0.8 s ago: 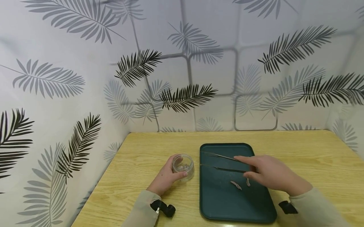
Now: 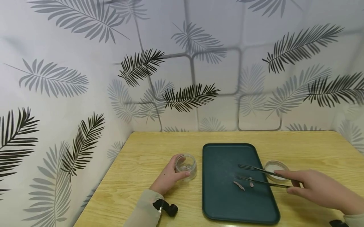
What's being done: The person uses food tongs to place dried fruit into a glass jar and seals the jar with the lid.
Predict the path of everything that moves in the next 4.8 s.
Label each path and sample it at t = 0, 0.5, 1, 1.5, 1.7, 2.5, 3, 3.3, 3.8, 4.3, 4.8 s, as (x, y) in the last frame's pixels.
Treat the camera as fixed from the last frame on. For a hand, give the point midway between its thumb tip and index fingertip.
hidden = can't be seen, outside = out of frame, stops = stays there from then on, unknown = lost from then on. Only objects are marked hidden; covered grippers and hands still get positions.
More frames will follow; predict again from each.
metal food tongs: (267, 178) (278, 185) (278, 184) (275, 180) (270, 178) (240, 167) (225, 161) (216, 158) (209, 159) (215, 160) (228, 166)
short dried fruit piece: (251, 183) (251, 183) (251, 181) (249, 175) (244, 172) (216, 163) (202, 157) (192, 155) hidden hidden hidden
right hand: (271, 176) (281, 182) (282, 182) (280, 179) (274, 177) (243, 165) (230, 160) (221, 158) (214, 159) (220, 159) (233, 165)

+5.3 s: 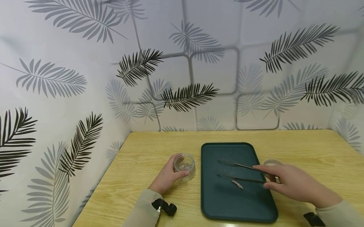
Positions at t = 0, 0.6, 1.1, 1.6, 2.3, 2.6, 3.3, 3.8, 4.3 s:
metal food tongs: (248, 173) (262, 186) (261, 184) (255, 178) (239, 167) (230, 164) (209, 159) (209, 158) (220, 157)
long dried fruit piece: (238, 185) (238, 185) (235, 181) (229, 175) (215, 165) (206, 161) (186, 158) hidden hidden
right hand: (252, 171) (266, 182) (265, 182) (258, 176) (244, 166) (236, 162) (214, 157) (213, 156) (225, 156)

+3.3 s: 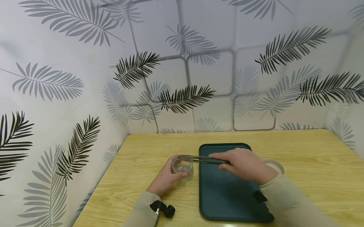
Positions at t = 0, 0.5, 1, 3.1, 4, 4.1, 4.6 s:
metal food tongs: (206, 160) (205, 158) (216, 158) (300, 165) (305, 164) stops
right hand: (212, 158) (211, 157) (222, 157) (288, 158) (266, 165) (265, 165) (264, 161)

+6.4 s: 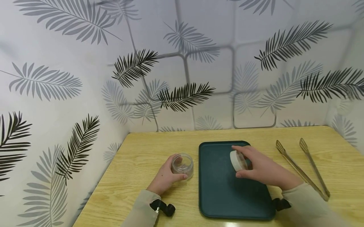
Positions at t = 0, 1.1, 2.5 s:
round white jar lid: (238, 161) (186, 163) hidden
right hand: (229, 156) (183, 159) unknown

